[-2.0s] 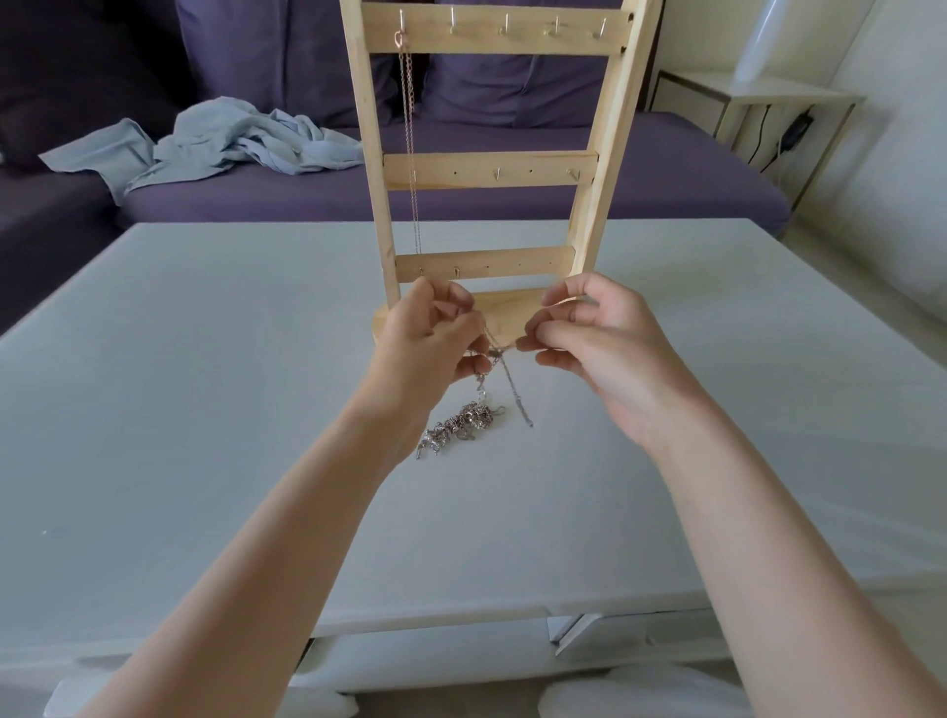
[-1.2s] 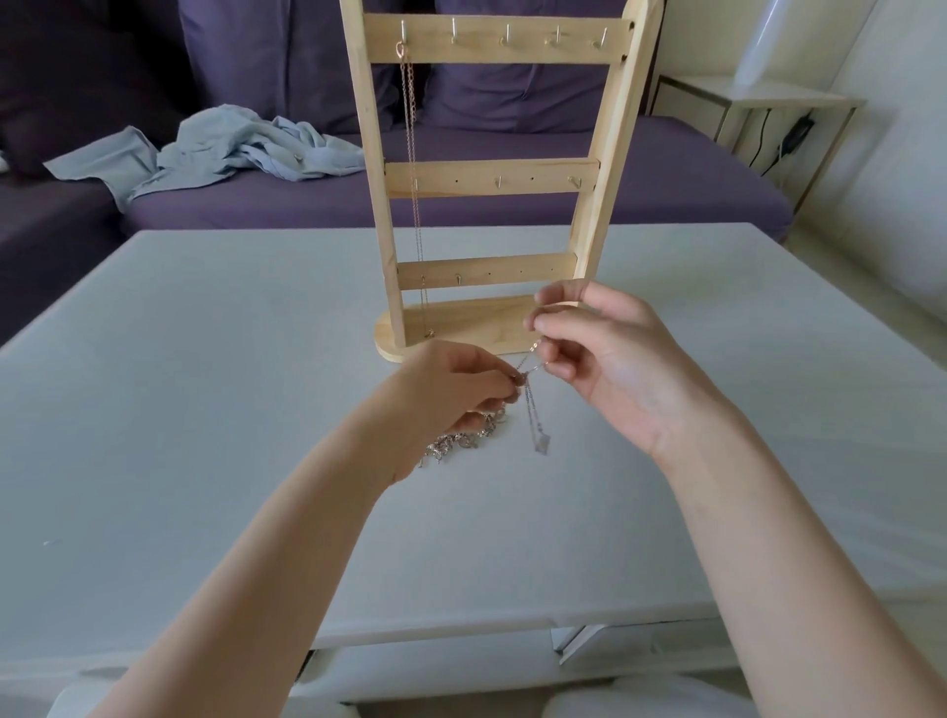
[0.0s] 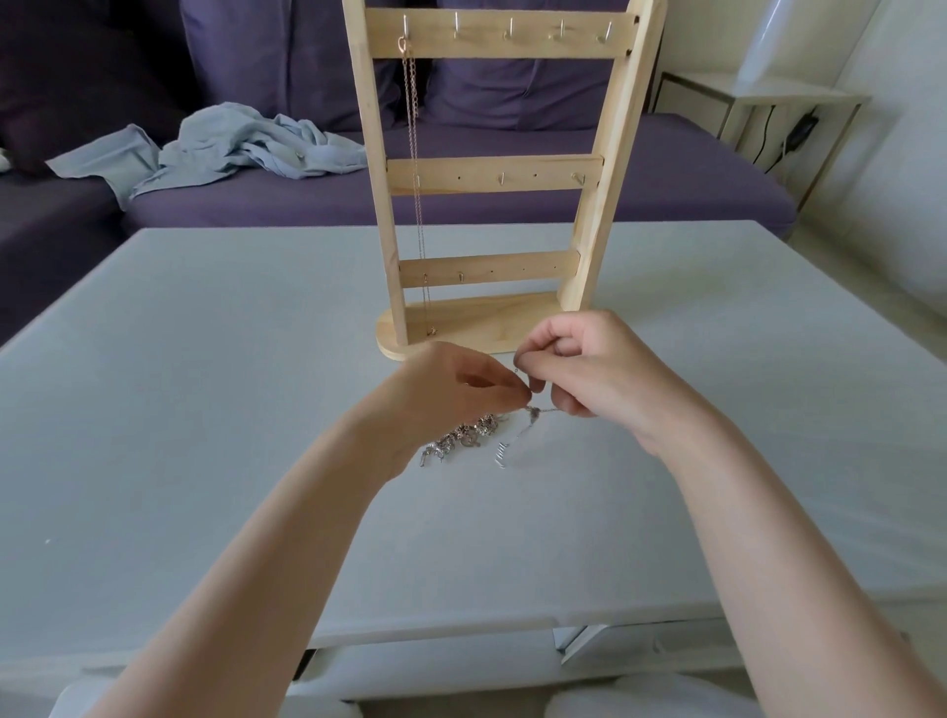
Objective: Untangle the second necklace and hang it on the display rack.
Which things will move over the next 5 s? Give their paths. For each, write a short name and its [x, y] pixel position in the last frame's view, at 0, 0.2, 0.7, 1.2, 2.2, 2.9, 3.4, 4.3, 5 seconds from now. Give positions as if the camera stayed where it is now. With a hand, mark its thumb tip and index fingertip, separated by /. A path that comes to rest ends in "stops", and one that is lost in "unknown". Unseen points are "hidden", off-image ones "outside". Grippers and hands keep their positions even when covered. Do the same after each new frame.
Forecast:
thin silver necklace with bar pendant: [530, 416] [523, 393] [533, 369] [506, 355] [510, 373] [499, 365] [505, 363] [499, 370] [521, 387]
left hand: [529, 402]/[535, 397] [517, 363]/[520, 369] [524, 374]/[524, 357] [505, 344]/[501, 335] [508, 353]/[497, 329] [492, 329]/[482, 327] [497, 333]/[484, 328] [483, 350]/[501, 352] [514, 367]/[512, 374]
right hand: [521, 359]/[515, 367] [530, 341]/[524, 351] [577, 330]/[543, 330] [502, 348]/[515, 350] [504, 355]/[511, 363] [506, 334]/[507, 342] [487, 344]/[491, 330] [500, 343]/[499, 353] [525, 367]/[530, 373]

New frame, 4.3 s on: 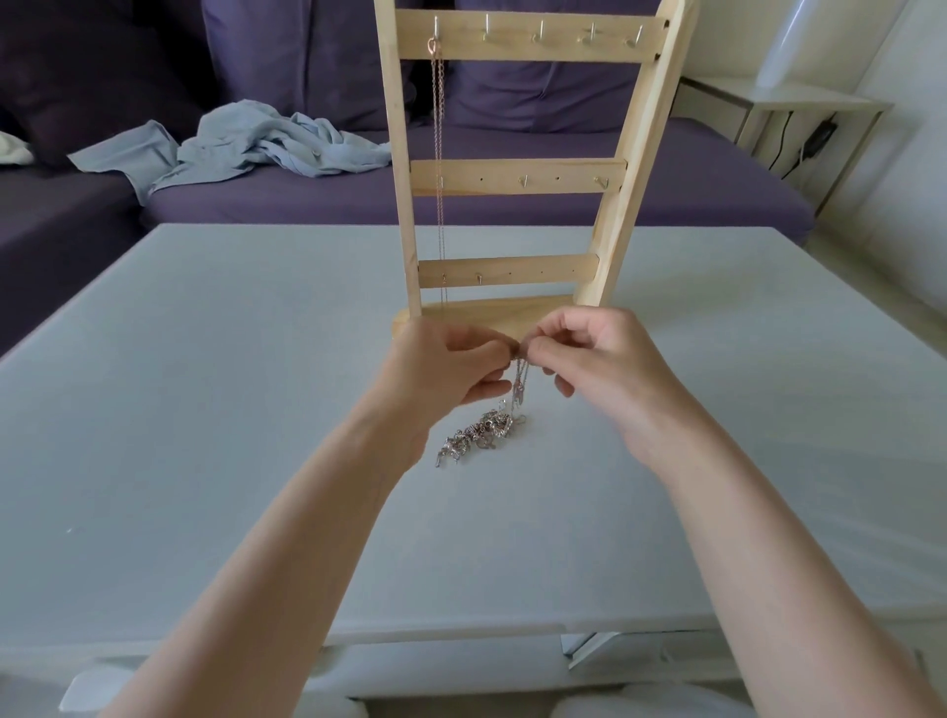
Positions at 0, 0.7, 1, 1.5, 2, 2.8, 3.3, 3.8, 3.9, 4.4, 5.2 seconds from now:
thin silver necklace with bar pendant: [519, 373] [540, 391] [542, 394] [548, 391] [538, 377] [529, 354] [536, 389] [533, 367] [534, 365] [533, 374] [530, 366]
left hand: [503, 353]/[521, 356] [534, 371]/[532, 378] [535, 362]/[535, 371] [542, 348]/[532, 343] [521, 342]/[535, 361] [520, 340]/[528, 347] [525, 371]/[521, 370] [521, 348]/[521, 351] [519, 340]/[519, 343] [516, 348]/[520, 345] [527, 343]/[536, 354]
right hand: [521, 347]/[520, 356] [544, 371]/[550, 378] [547, 366]/[555, 382] [547, 351]/[565, 361] [542, 337]/[557, 353] [538, 356]/[551, 334] [549, 365]/[554, 386] [539, 351]/[552, 341] [538, 352]/[552, 334] [535, 371]/[531, 379] [542, 343]/[533, 361]

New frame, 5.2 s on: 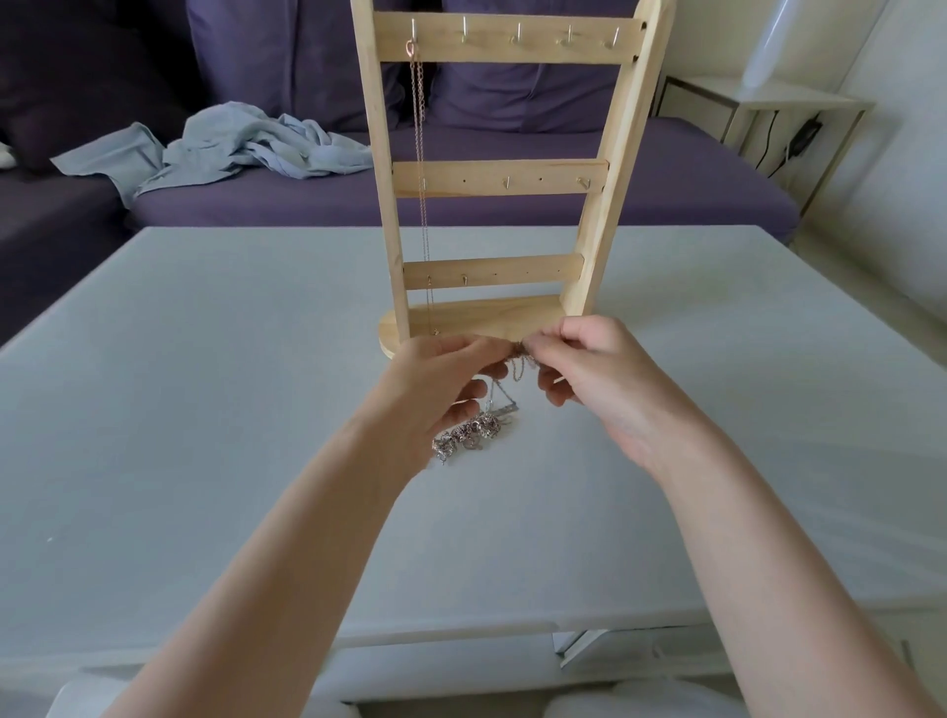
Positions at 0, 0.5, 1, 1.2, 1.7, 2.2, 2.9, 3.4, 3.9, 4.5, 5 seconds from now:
thin silver necklace with bar pendant: [513, 366] [513, 366] [505, 357] [513, 356] [514, 382] [539, 391] [539, 389] [505, 350] [529, 385] [521, 366] [530, 369]
left hand: [510, 343]/[519, 354] [497, 353]/[507, 360] [492, 344]/[481, 332] [503, 349]/[496, 329] [519, 360]/[510, 325] [534, 401]/[537, 378] [541, 375]/[546, 384] [506, 324]/[507, 338] [526, 371]/[524, 389] [507, 333]/[508, 342] [515, 358]/[524, 355]
right hand: [525, 343]/[517, 361] [518, 356]/[516, 368] [534, 358]/[536, 345] [512, 352]/[501, 361] [515, 377]/[537, 347] [544, 354]/[572, 328] [552, 331]/[565, 306] [537, 314]/[528, 304] [533, 349]/[534, 352] [515, 351]/[508, 351] [524, 354]/[527, 358]

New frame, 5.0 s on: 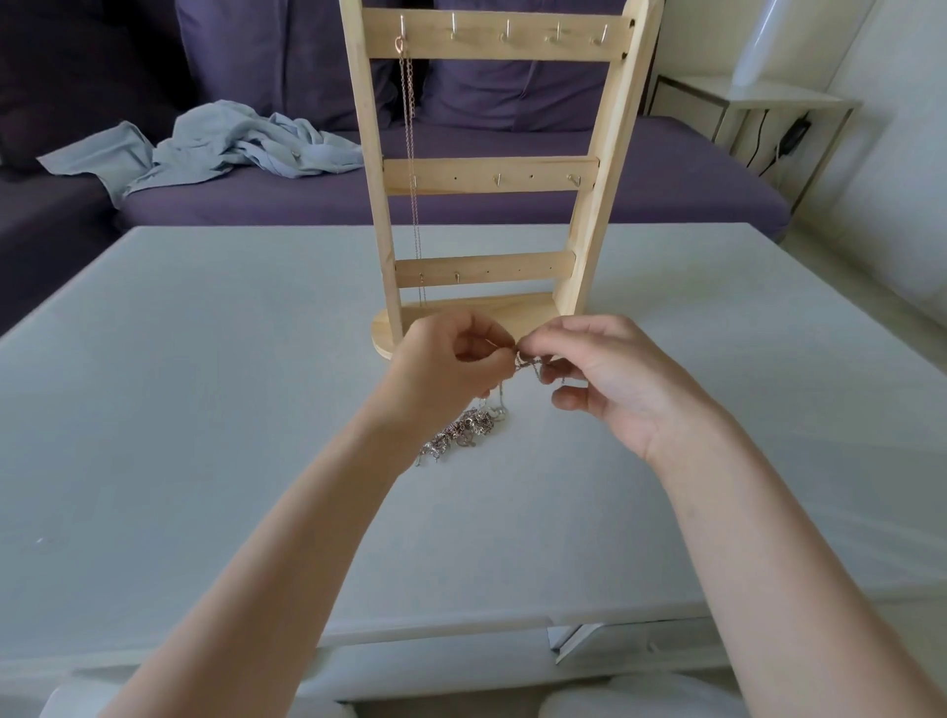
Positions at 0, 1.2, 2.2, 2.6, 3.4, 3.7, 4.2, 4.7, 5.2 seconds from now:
thin silver necklace with bar pendant: [521, 366] [510, 356] [497, 345] [514, 357] [489, 362] [500, 353] [495, 355] [499, 363] [503, 389]
left hand: [506, 355]/[515, 352] [497, 339]/[502, 352] [468, 327]/[467, 323] [490, 342]/[487, 337] [476, 327]/[473, 323] [495, 322]/[487, 325] [490, 317]/[486, 315] [497, 338]/[494, 321] [505, 348]/[496, 358]
right hand: [515, 351]/[518, 355] [512, 319]/[527, 333] [508, 336]/[517, 335] [518, 337]/[521, 340] [486, 356]/[481, 371] [504, 329]/[499, 338] [512, 328]/[512, 333] [509, 339]/[505, 356] [497, 355]/[514, 367]

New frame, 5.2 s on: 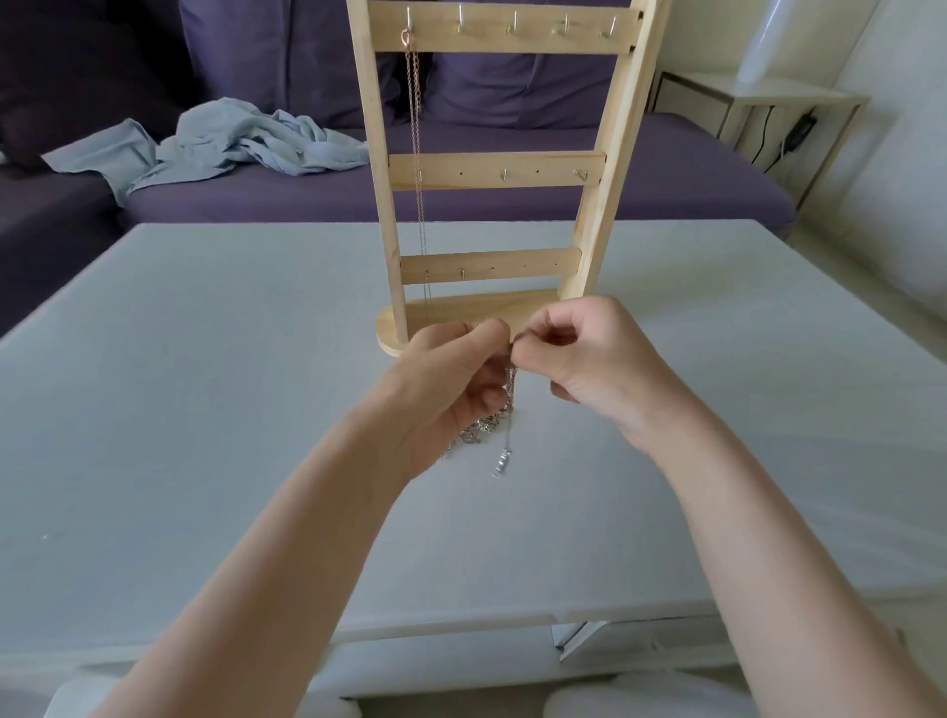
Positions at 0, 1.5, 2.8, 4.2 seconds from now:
thin silver necklace with bar pendant: [511, 385] [516, 385] [520, 391] [527, 433]
left hand: [512, 344]/[504, 354] [519, 364]/[520, 362] [524, 366]/[517, 394] [520, 394]/[521, 386]
right hand: [504, 351]/[521, 363] [514, 367]/[519, 324] [520, 370]/[539, 332] [519, 381]/[543, 342]

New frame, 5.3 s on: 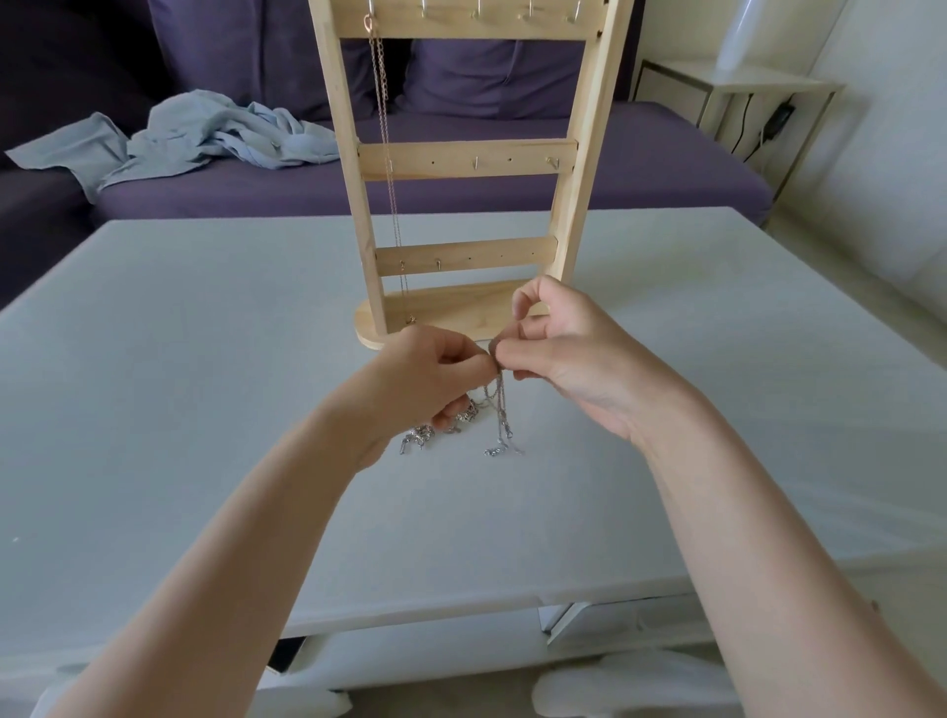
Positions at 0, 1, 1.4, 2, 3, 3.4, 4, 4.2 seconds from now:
thin silver necklace with bar pendant: [497, 388] [499, 365] [490, 406] [501, 376] [506, 397] [495, 357] [503, 383] [507, 367]
left hand: [496, 366]/[486, 392] [496, 368]/[474, 345] [485, 382]/[487, 349] [485, 346]/[498, 362] [516, 376]/[506, 391] [491, 334]/[489, 345] [517, 357]/[503, 377] [499, 341]/[491, 358]
right hand: [494, 359]/[513, 319] [494, 359]/[519, 317] [486, 373]/[504, 335] [498, 334]/[502, 362] [504, 357]/[506, 365] [496, 346]/[501, 336] [515, 328]/[528, 338] [501, 334]/[520, 345]

